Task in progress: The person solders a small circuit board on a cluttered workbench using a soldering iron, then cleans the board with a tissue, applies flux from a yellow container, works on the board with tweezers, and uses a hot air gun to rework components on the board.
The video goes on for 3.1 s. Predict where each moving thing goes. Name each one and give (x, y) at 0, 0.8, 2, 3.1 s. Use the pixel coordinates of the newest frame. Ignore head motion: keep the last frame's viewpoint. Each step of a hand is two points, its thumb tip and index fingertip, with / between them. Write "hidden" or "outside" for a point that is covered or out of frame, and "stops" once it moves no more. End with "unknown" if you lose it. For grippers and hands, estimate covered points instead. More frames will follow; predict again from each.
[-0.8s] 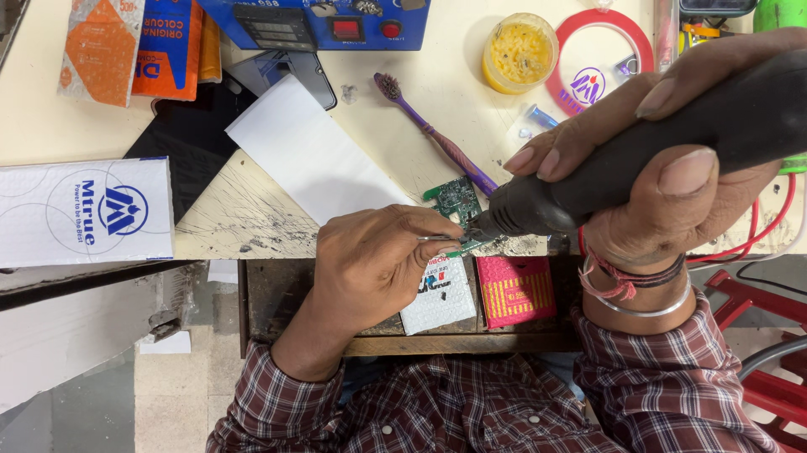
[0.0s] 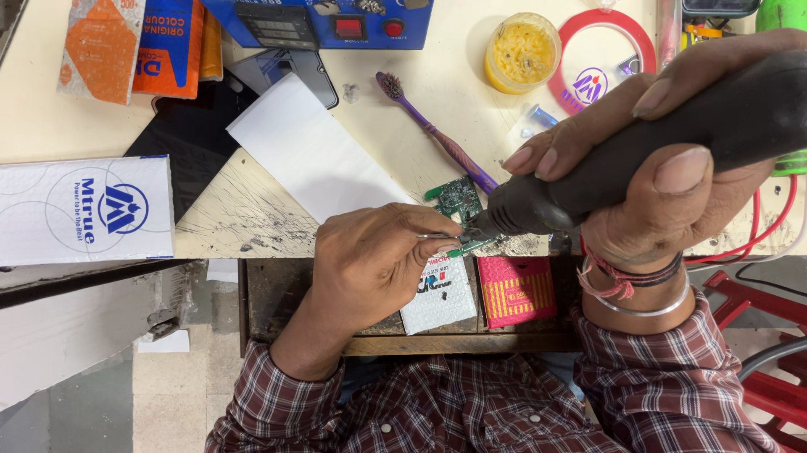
metal tweezers: (438, 237) (436, 238) (430, 252) (430, 253)
left hand: (460, 240)/(449, 230) (442, 233)/(442, 233) (420, 236)/(443, 237) (419, 235)/(442, 238)
right hand: (687, 168)/(657, 95) (668, 163)/(656, 97) (668, 151)/(664, 90) (661, 150)/(647, 96)

